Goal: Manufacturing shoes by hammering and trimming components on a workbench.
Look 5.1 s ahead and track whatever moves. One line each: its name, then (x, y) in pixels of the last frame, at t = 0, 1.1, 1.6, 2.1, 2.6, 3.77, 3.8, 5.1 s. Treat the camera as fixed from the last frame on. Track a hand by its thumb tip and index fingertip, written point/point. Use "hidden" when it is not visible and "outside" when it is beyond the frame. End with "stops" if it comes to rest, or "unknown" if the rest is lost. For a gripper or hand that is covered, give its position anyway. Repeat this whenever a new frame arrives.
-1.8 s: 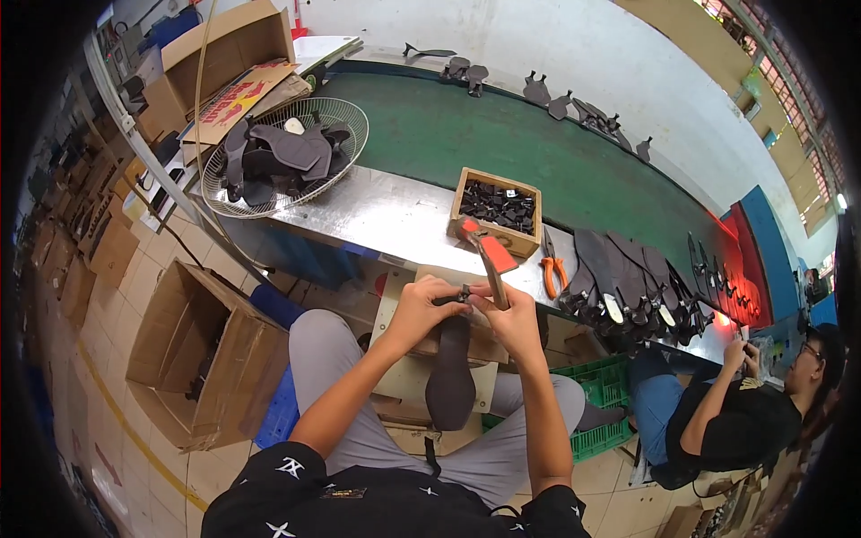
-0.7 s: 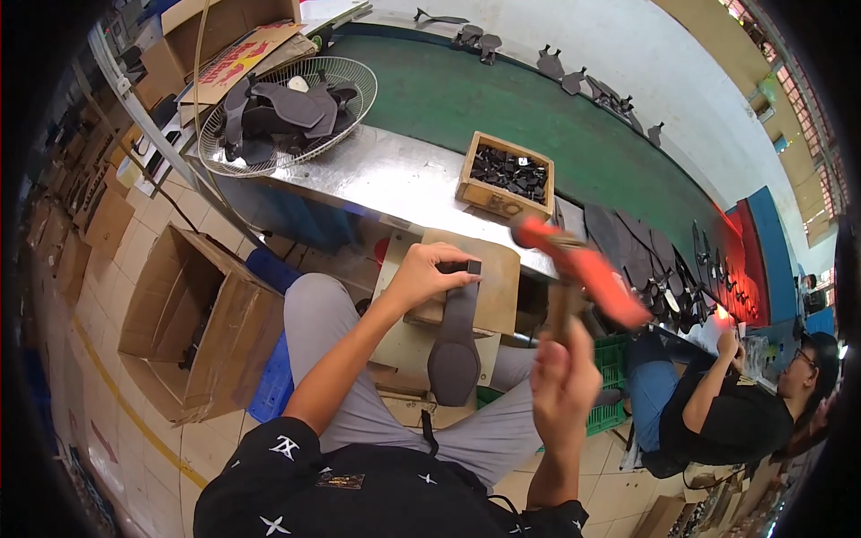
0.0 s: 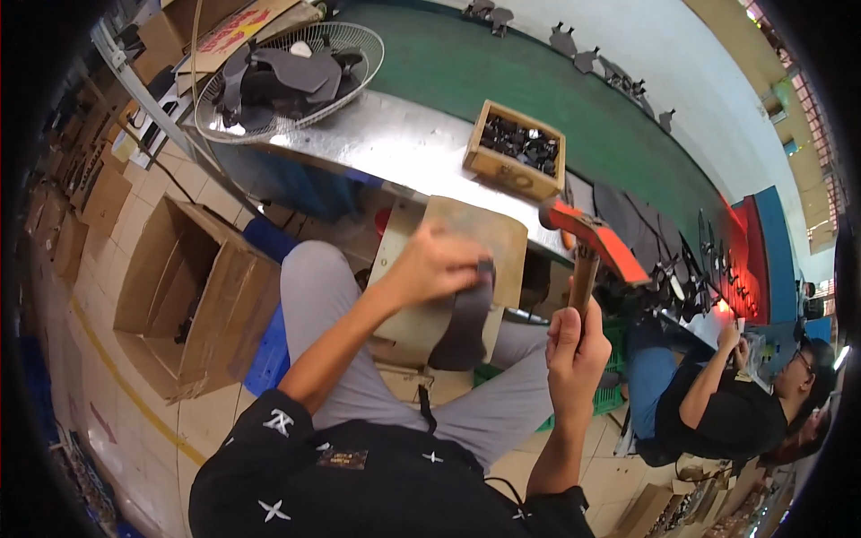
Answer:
red-headed hammer with wooden handle: (585, 272) (487, 272) (487, 272) (487, 272) (487, 272) (487, 272) (487, 272) (581, 394)
dark high-heeled shoe sole: (465, 323) (428, 491) (412, 486) (418, 484) (460, 437) (347, 60) stops
dark high-heeled shoe sole: hidden hidden hidden hidden hidden (699, 208) (701, 201) (580, 344)
small black heel tip: (484, 266) (523, 469) (512, 470) (516, 469) (500, 357) hidden hidden hidden
left hand: (478, 287)/(485, 261) (487, 488)/(487, 491) (476, 490)/(475, 490) (483, 490)/(469, 492) (486, 382)/(469, 384) (553, 225)/(569, 176) (571, 230)/(587, 178) (515, 138)/(513, 137)
right hand: (559, 308)/(564, 287) (516, 491)/(508, 448) (511, 491)/(504, 444) (513, 486)/(507, 449) (534, 371)/(495, 358) (694, 168)/(681, 181) (696, 155)/(680, 166) (558, 386)/(550, 380)

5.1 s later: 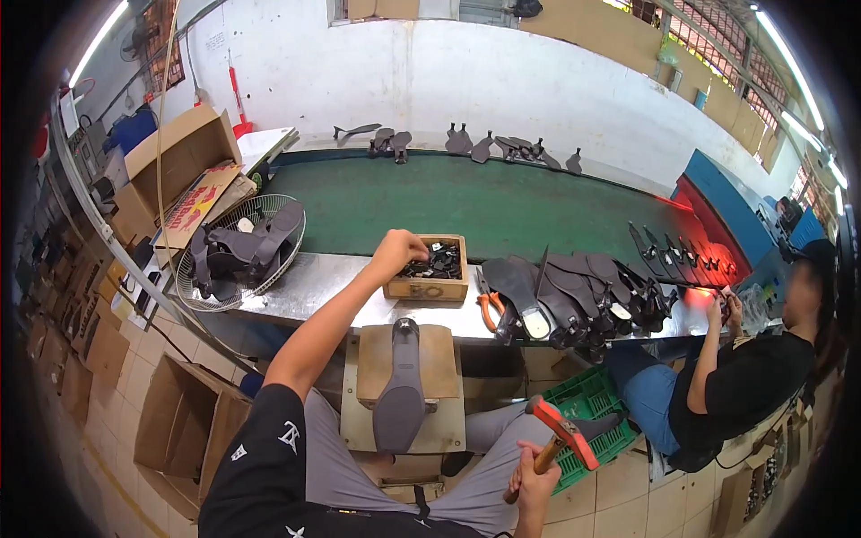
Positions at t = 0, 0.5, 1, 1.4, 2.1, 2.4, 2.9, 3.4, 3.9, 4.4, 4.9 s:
red-headed hammer with wooden handle: (552, 448) (527, 377) (501, 384) (483, 346) (425, 343) (449, 319) (440, 354) (435, 357) (473, 343) (407, 371) (411, 376)
dark high-heeled shoe sole: (402, 390) (402, 390) (402, 390) (376, 387) (394, 413) (398, 410) (397, 411) (396, 412) (392, 413) (349, 478) (350, 526)
small black heel tip: hidden (450, 359) (432, 399) (429, 364) (419, 348) (416, 343) (414, 343) (415, 344) (414, 349) (405, 437) (429, 500)
left hand: (422, 256)/(421, 256) (426, 378)/(435, 368) (424, 414)/(423, 375) (412, 356)/(395, 304) (414, 354)/(411, 337) (411, 351)/(411, 339) (411, 354)/(414, 339) (416, 368)/(376, 306) (408, 362)/(409, 345) (401, 455)/(411, 463) (407, 509)/(417, 526)
right hand: (526, 449)/(520, 447) (474, 391)/(471, 366) (449, 409)/(449, 393) (437, 370)/(440, 366) (420, 351)/(420, 336) (432, 354)/(438, 346) (434, 386)/(438, 359) (434, 389)/(441, 368) (461, 375)/(465, 359) (420, 400)/(415, 372) (423, 517)/(425, 486)

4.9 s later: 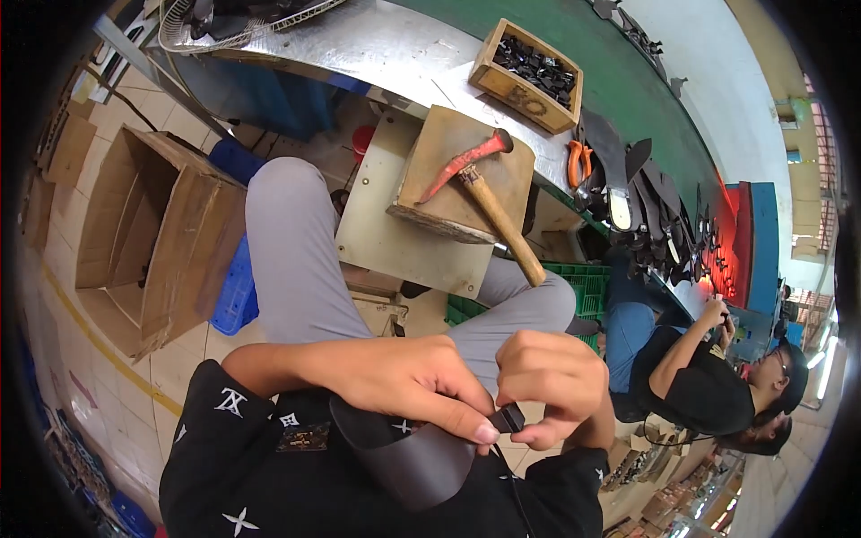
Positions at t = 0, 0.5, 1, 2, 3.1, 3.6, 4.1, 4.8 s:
red-headed hammer with wooden handle: (484, 199) (484, 199) (484, 199) (488, 230) (573, 345) (672, 328) (637, 231) (512, 150)
dark high-heeled shoe sole: (414, 464) (418, 336) (232, 3) stops
dark high-heeled shoe sole: (607, 155) (607, 155) (621, 164) (479, 278) (595, 242) (595, 242) (484, 221) (453, 247)
small black heel tip: hidden hidden hidden hidden hidden (592, 257) (570, 197) (485, 150)
left hand: (491, 433)/(474, 442) (393, 335)/(421, 308) outside (489, 168)/(486, 153) (565, 70)/(580, 52) (572, 271)/(583, 191) (510, 168)/(511, 107) (481, 170)/(485, 150)
right hand: (503, 442)/(503, 391) (579, 266)/(563, 276) (619, 211)/(636, 212) (500, 280)/(520, 245) (541, 330)/(532, 324) (606, 292)/(612, 263) (570, 216)/(577, 206) (498, 162)/(506, 147)

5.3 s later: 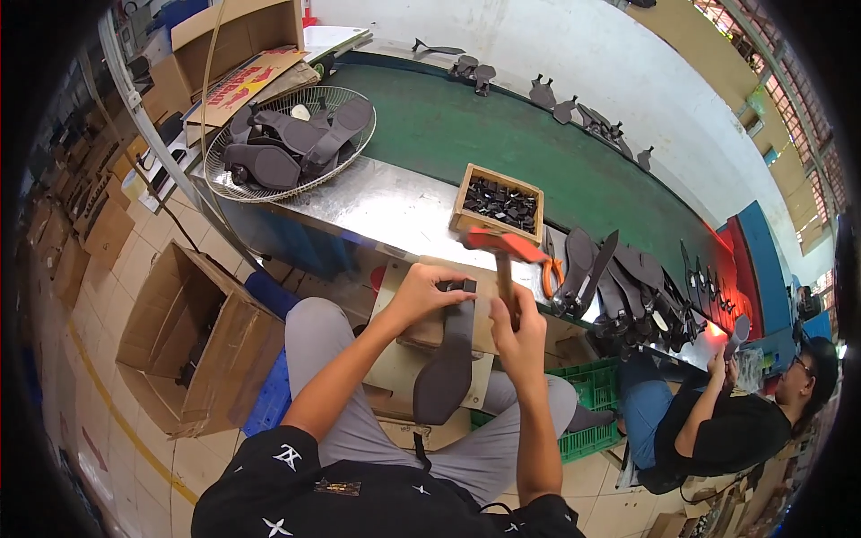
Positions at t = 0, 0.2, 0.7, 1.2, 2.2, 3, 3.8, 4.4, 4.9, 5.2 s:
red-headed hammer with wooden handle: (504, 269) (513, 303) (601, 352) (533, 311) (460, 327) stops
orange-handled pliers: (550, 269) (550, 269) (550, 269) (550, 269) (550, 269) (550, 269) (550, 269) (605, 247) (546, 377) (532, 431)
dark high-heeled shoe sole: (449, 363) (450, 362) (452, 362) (452, 365) outside outside (434, 489) (417, 519) (421, 484) (425, 494)
small black heel tip: (470, 285) (469, 285) (471, 287) (469, 293) (475, 527) (474, 536) (465, 399) (457, 449) (450, 408) (455, 425)
left hand: (466, 297)/(465, 281) (467, 299)/(468, 282) (469, 308)/(459, 243) (468, 294)/(468, 278) outside outside (464, 423)/(450, 429) (443, 476)/(454, 462) (450, 431)/(415, 444) (455, 450)/(422, 453)
right hand: (496, 301)/(500, 286) (509, 341)/(515, 318) (563, 365)/(570, 343) (528, 326)/(533, 306) outside/(460, 505) outside/(460, 517) (578, 248)/(577, 261) (625, 236)/(608, 241) (550, 416)/(523, 390) (572, 463)/(531, 452)

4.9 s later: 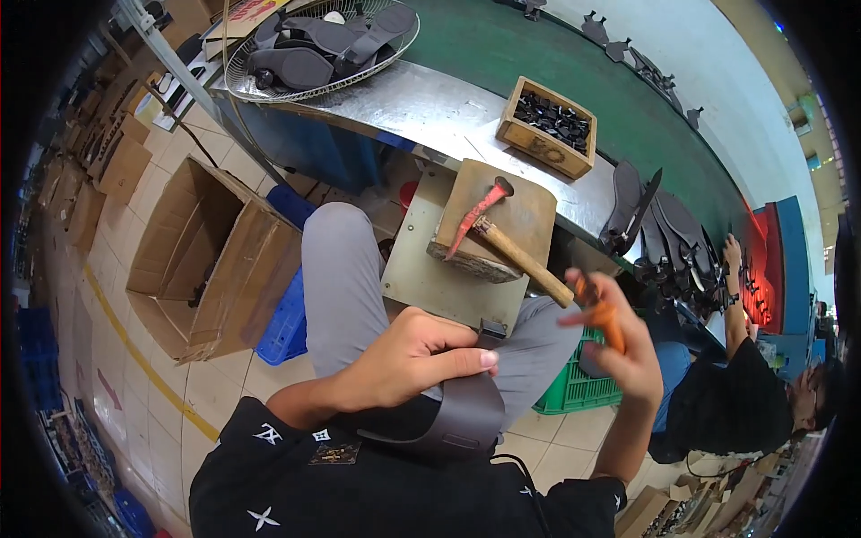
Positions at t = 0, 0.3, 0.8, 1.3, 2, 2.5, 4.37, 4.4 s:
orange-handled pliers: (596, 309) (571, 368) (571, 378) (564, 379) (563, 371) (558, 372) (598, 191) (592, 188)
dark high-heeled shoe sole: (455, 420) (459, 435) (458, 440) (459, 438) (459, 440) (457, 437) (381, 71) (368, 65)
small black heel tip: (492, 330) (498, 350) (499, 356) (503, 356) (501, 357) (498, 355) hidden hidden
left hand: (491, 357)/(446, 370) (496, 381)/(455, 381) (494, 387)/(467, 384) (497, 386)/(472, 382) (495, 387)/(461, 385) (494, 384)/(463, 383) (332, 32)/(328, 43) (315, 18)/(307, 29)
right hand: (595, 354)/(570, 320) (609, 413)/(570, 393) (612, 426)/(583, 408) (605, 426)/(562, 392) (601, 424)/(569, 393) (603, 423)/(573, 398) (592, 208)/(598, 205) (584, 202)/(590, 200)

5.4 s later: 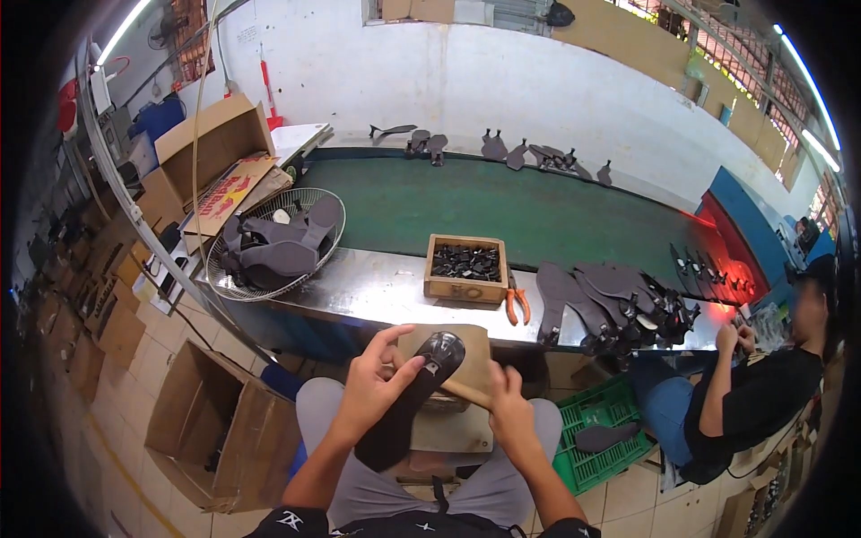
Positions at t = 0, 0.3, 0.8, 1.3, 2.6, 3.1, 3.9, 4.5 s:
red-headed hammer with wooden handle: (460, 390) (535, 425) (568, 458) (562, 417) (471, 327) (452, 338) (474, 347) (506, 355)
dark high-heeled shoe sole: (408, 403) (423, 386) (425, 382) (425, 382) (442, 410) stops
small black heel tip: hidden hidden hidden (476, 286) (445, 338) stops
left hand: (421, 366)/(409, 332) (420, 341)/(414, 326) (434, 254)/(435, 254) (472, 286)/(468, 291) (442, 348)/(441, 333) (443, 352)/(440, 335) (444, 351)/(443, 341) (448, 362)/(436, 313)
right hand: (484, 410)/(497, 364) (521, 458)/(524, 455) (552, 449)/(549, 460) (538, 411)/(535, 401) (453, 342)/(453, 332) (453, 348)/(453, 337) (469, 361)/(469, 354) (476, 370)/(475, 358)

